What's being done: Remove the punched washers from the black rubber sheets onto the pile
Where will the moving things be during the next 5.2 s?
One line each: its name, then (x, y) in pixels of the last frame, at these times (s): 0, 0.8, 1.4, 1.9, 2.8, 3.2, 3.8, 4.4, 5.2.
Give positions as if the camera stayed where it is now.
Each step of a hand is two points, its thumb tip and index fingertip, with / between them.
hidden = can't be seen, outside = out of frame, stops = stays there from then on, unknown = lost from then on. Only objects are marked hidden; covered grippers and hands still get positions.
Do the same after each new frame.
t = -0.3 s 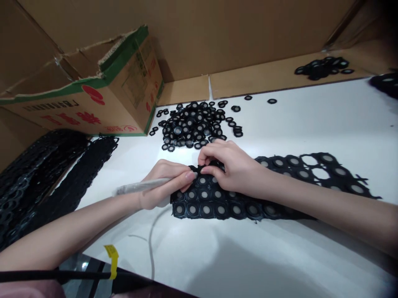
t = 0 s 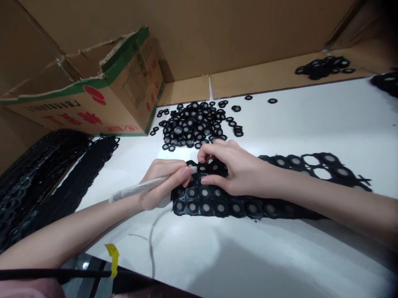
white pen-shaped tool: (153, 183) (151, 194) (155, 194) (151, 195) (148, 198) (150, 198) (156, 200) (142, 168) (157, 168)
left hand: (188, 168)/(181, 190) (192, 182)/(180, 203) (189, 179)/(182, 199) (193, 187)/(178, 207) (190, 192)/(178, 210) (194, 191)/(178, 213) (199, 204)/(180, 226) (180, 159)/(172, 185) (192, 158)/(177, 178)
right hand: (202, 177)/(203, 167) (202, 181)/(206, 167) (205, 190)/(202, 159) (206, 188)/(203, 161) (206, 196)/(198, 165) (206, 196)/(197, 165) (213, 199)/(201, 167) (200, 163)/(201, 161) (205, 158)/(207, 161)

